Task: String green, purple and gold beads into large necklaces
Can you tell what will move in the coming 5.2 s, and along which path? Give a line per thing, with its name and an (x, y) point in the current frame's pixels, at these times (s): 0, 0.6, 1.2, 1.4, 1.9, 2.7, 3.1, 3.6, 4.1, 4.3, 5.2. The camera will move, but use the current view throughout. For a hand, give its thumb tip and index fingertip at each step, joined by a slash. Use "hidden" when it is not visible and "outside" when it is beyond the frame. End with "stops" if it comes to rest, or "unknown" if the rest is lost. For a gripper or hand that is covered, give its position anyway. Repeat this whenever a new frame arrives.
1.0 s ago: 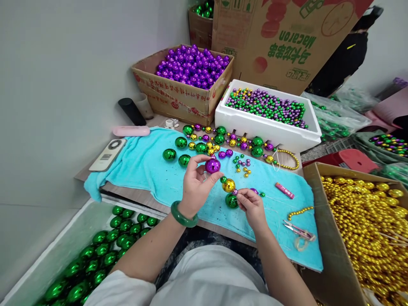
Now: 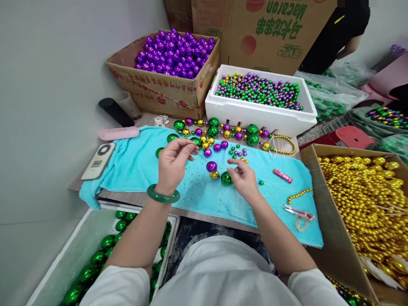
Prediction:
partly strung bead necklace: (226, 178) (239, 177) (239, 177) (255, 172) (262, 165) (262, 166) (254, 173) (251, 174) stops
long beading needle with thread: (201, 156) (184, 159) (184, 133) (177, 124) (215, 148) (204, 121) (240, 133) (275, 145) (240, 169) (233, 171) (226, 168)
medium purple bead: (212, 167) (208, 174) (209, 165) (221, 164) hidden hidden (222, 170) stops
small gold bead: hidden hidden hidden hidden hidden hidden hidden hidden (223, 148) (213, 149) (221, 160)
left hand: (194, 146)/(195, 146) (207, 165)/(207, 161) (195, 139)/(195, 139) (197, 139)/(198, 139) (235, 163)/(234, 165) (222, 169)/(218, 174) (223, 168)/(225, 165) (237, 161)/(239, 161) (222, 148)/(223, 145) (211, 149)/(214, 145) (202, 153)/(199, 142)
right hand: (226, 170)/(224, 164) (206, 168)/(203, 170) (259, 180)/(256, 180) (274, 175)/(269, 175) (231, 171)/(228, 167) (225, 158)/(225, 161) unknown

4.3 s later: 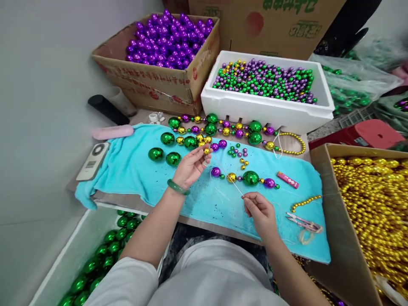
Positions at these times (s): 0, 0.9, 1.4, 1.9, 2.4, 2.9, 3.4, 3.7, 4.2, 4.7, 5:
long beading needle with thread: (228, 177) (221, 173) (216, 180) (211, 182) (211, 180) (220, 182) (211, 176) (210, 173) (221, 165) (212, 164) (212, 164)
small gold bead: (207, 151) (211, 165) (221, 193) (216, 195) (217, 193) (221, 190) (231, 196) (235, 196) (243, 189) (230, 187) (230, 189)
large green bead: (173, 159) (173, 159) (177, 158) (183, 157) (193, 163) (204, 170) (220, 185) (223, 187) (231, 179) (222, 174) (221, 174)
small purple bead: hidden hidden hidden hidden hidden hidden hidden hidden (239, 134) (201, 147) (199, 148)
left hand: (204, 151)/(207, 146) (194, 156)/(191, 144) (183, 159)/(177, 151) (183, 156)/(180, 149) (189, 161)/(186, 154) (208, 177)/(192, 156) (235, 151)/(239, 154) (249, 152)/(247, 152) (237, 137)/(243, 136) (200, 145)/(202, 142) (199, 148)/(199, 143)
right hand: (245, 197)/(243, 201) (237, 194)/(235, 196) (229, 196)/(229, 198) (226, 196)/(226, 199) (225, 196)/(225, 198) (227, 192)/(227, 193) (232, 196)/(232, 199) (236, 197)/(235, 200) (244, 193)/(242, 196) (235, 191)/(234, 194) (235, 191)/(235, 195)

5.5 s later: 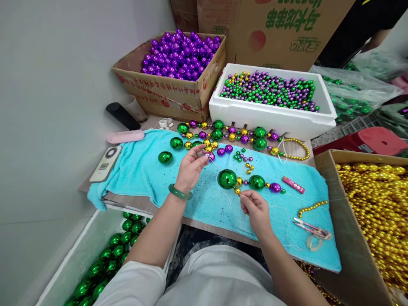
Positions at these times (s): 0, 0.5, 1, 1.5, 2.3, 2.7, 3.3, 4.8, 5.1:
long beading needle with thread: (218, 168) (212, 174) (213, 163) (219, 168) (221, 173) (221, 174) (227, 178) (231, 165) (230, 166)
small gold bead: (237, 191) (234, 195) (231, 199) (227, 203) stops
large green bead: (227, 178) (219, 190) (232, 194) stops
small purple bead: (207, 155) (215, 185) hidden hidden (232, 188) hidden hidden (245, 192) (244, 191)
medium gold bead: (188, 144) (188, 144) (188, 144) (189, 137) (194, 151) (194, 153) (207, 159) (241, 180) (240, 180)
left hand: (209, 157)/(205, 147) (209, 158)/(209, 160) (187, 137)/(190, 135) (193, 143)/(193, 133) (191, 149)/(194, 146) (191, 149)/(197, 147) (203, 158)/(214, 152) (216, 148)/(216, 144) (216, 150)/(214, 145)
right hand: (241, 194)/(241, 199) (228, 192)/(229, 184) (221, 184)/(221, 186) (232, 189)/(231, 189) (236, 190)/(235, 191) (237, 191)/(236, 192) (239, 189)/(238, 192) (248, 189)/(247, 191) (247, 189)/(246, 192)

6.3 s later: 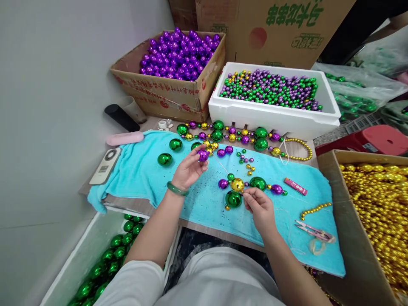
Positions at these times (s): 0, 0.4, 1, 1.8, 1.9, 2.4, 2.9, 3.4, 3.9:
long beading needle with thread: (223, 168) (222, 171) (220, 173) (221, 175) (221, 175) (224, 176) (229, 178) (229, 178) (234, 180)
medium purple bead: (203, 156) (201, 156) (198, 157) (207, 164) (209, 164) (212, 165) (218, 168) (218, 169) (227, 173)
left hand: (200, 155)/(204, 148) (199, 156)/(203, 149) (194, 155)/(204, 150) (206, 167)/(213, 157) (207, 166)/(214, 156) (212, 169)/(219, 158) (222, 172)/(221, 161) (220, 175)/(220, 160) (219, 188)/(233, 163)

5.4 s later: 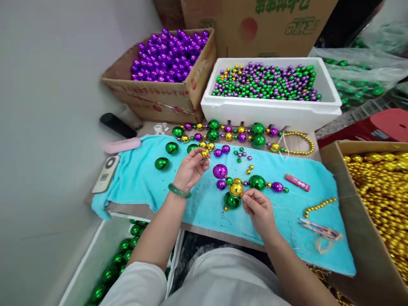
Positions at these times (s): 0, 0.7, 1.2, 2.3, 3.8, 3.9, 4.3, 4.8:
partly strung bead necklace: (257, 182) (257, 182) (257, 182) (235, 186) (234, 182) stops
long beading needle with thread: (213, 162) (196, 170) (206, 181) (183, 158) hidden hidden (213, 195) (210, 189)
large green bead: (162, 164) (162, 164) (162, 164) (162, 164) (162, 164) (162, 164) (164, 166) (182, 166)
medium gold bead: (237, 190) (223, 193) (217, 191) (191, 168) hidden (194, 171) stops
small green bead: (229, 181) (214, 185) (211, 183) (188, 160) hidden hidden (194, 179) hidden
medium purple bead: (220, 172) (201, 179) (198, 175) (167, 156) (194, 188) stops
small gold bead: (205, 154) (188, 162) (194, 166) (167, 143) (198, 198) stops
left hand: (203, 155)/(203, 152) (189, 167)/(183, 160) (186, 165)/(188, 163) (160, 131)/(171, 131) (204, 193)/(201, 178) (191, 182)/(186, 166) (169, 163)/(166, 161) (176, 162)/(179, 162)
right hand: (243, 196)/(244, 199) (229, 199)/(231, 203) (220, 198)/(222, 191) (197, 173)/(201, 168) unknown

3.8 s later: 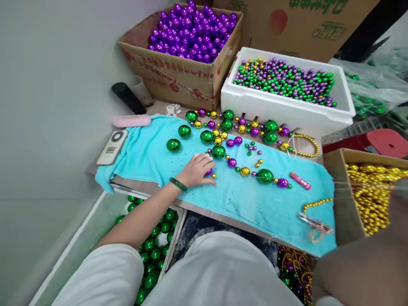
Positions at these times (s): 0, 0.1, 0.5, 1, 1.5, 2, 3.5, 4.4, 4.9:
long beading needle with thread: hidden hidden (228, 180) (225, 174) (227, 172) (225, 174) (228, 181) (220, 171) (257, 160)
large green bead: (173, 145) (173, 145) (178, 147) (202, 148) (199, 145) (197, 146) (202, 160) (232, 179) (265, 177)
left hand: (215, 179)/(213, 164) (204, 167)/(200, 151) (184, 144)/(180, 143) (196, 143)/(199, 144) (195, 142)/(196, 142) (194, 143)/(196, 143) (199, 157)/(201, 157) (227, 183)/(225, 168) (213, 173)/(210, 166)

